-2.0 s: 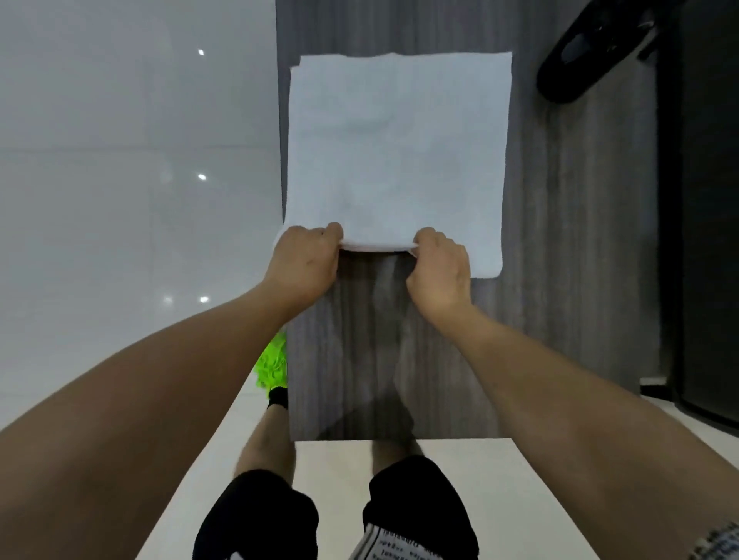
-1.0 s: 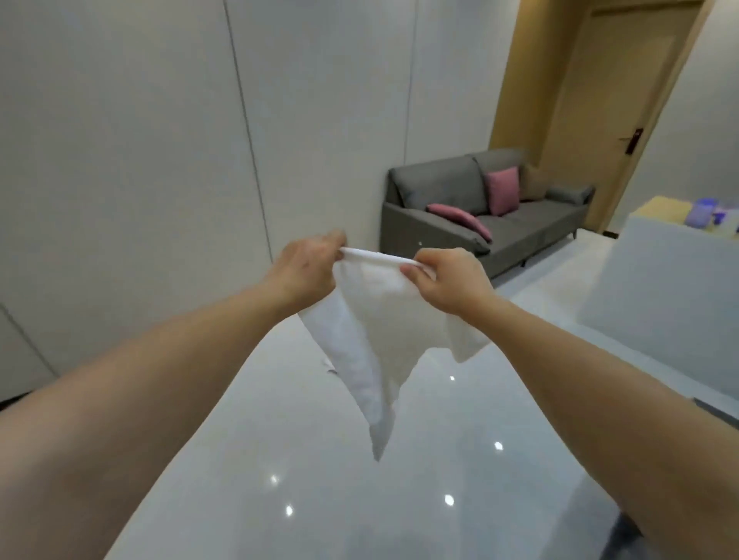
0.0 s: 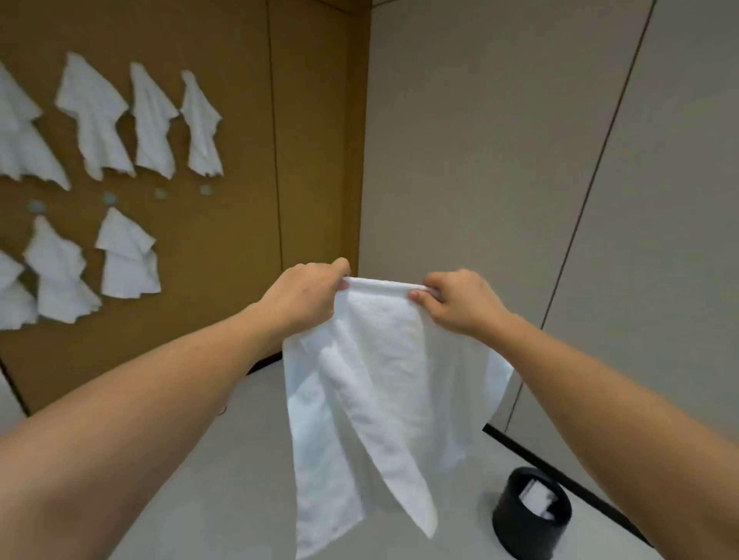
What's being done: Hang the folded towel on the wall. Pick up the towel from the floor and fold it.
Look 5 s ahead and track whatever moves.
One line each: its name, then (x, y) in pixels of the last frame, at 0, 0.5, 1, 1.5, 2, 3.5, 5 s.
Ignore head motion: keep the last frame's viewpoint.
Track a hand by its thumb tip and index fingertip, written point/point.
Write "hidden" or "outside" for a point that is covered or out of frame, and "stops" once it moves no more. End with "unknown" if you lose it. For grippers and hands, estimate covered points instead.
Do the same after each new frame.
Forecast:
white towel: (375, 398) (281, 297) (229, 263) (204, 238) (173, 228) (168, 238) hidden
left hand: (334, 281)/(334, 282) (229, 238)/(226, 240) (183, 220)/(184, 223) (178, 201)/(171, 209) (153, 197)/(148, 201) (153, 223)/(154, 218) (452, 424)/(479, 420)
right hand: (412, 289)/(441, 302) (276, 238)/(294, 245) (222, 220)/(234, 229) (199, 204)/(205, 211) (172, 197)/(179, 202) (169, 228)/(168, 224) (447, 451)/(483, 456)

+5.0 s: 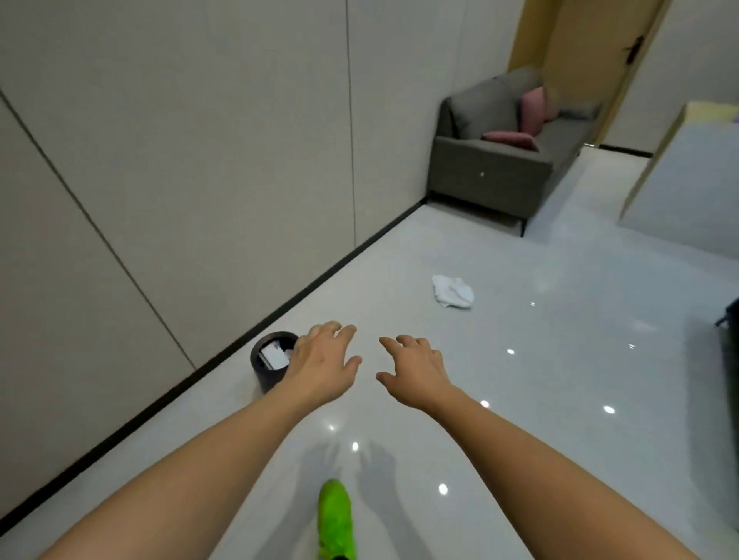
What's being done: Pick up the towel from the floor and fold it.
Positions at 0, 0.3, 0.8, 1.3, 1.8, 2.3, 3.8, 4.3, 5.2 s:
white towel: (453, 292) (453, 292) (453, 292) (453, 292) (453, 292) (452, 290) (614, 142) outside outside
left hand: (359, 353)/(351, 324) (406, 276)/(402, 260) (440, 233)/(437, 226) (460, 207)/(454, 206) (451, 221)/(448, 222) (447, 273)/(442, 273) (670, 107)/(665, 112) outside outside
right hand: (378, 371)/(383, 335) (431, 300)/(439, 282) (464, 257)/(472, 251) (480, 231)/(486, 232) (467, 241)/(473, 245) (456, 278)/(462, 280) (670, 117)/(666, 125) outside outside

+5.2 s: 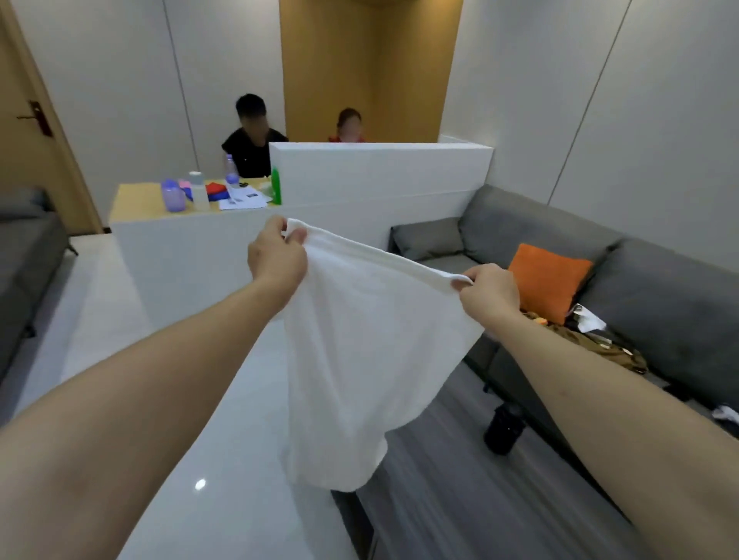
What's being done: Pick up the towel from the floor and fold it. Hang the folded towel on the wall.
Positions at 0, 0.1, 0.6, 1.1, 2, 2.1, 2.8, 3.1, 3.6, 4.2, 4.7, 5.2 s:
white towel: (358, 346) (358, 339) (370, 290) (421, 296) outside outside outside outside outside outside hidden hidden
left hand: (294, 227)/(293, 237) (285, 225)/(282, 239) (295, 197)/(295, 205) (349, 254)/(350, 261) outside outside outside outside outside outside unknown
right hand: (459, 280)/(457, 289) (447, 260)/(448, 268) (431, 215)/(422, 217) (491, 264)/(478, 259) outside outside (569, 500)/(567, 502) outside outside outside unknown

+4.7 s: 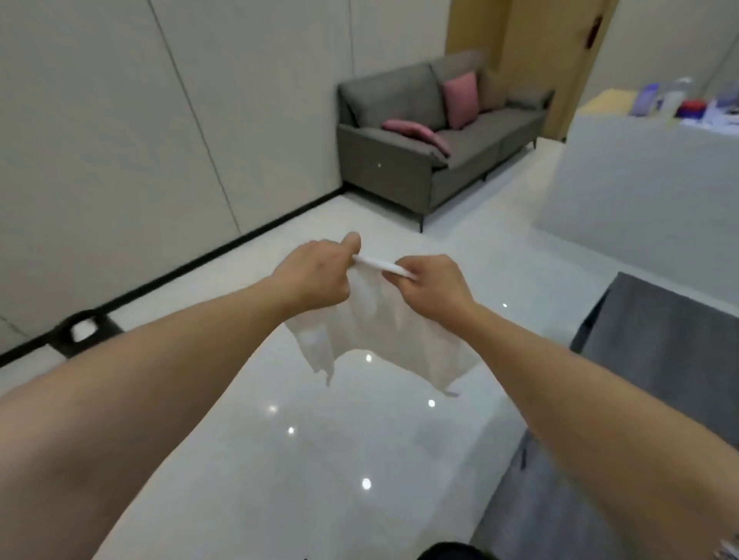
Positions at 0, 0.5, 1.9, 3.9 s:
white towel: (379, 323) outside hidden hidden
left hand: (337, 271)/(347, 259) outside unknown
right hand: (388, 271)/(394, 286) outside unknown

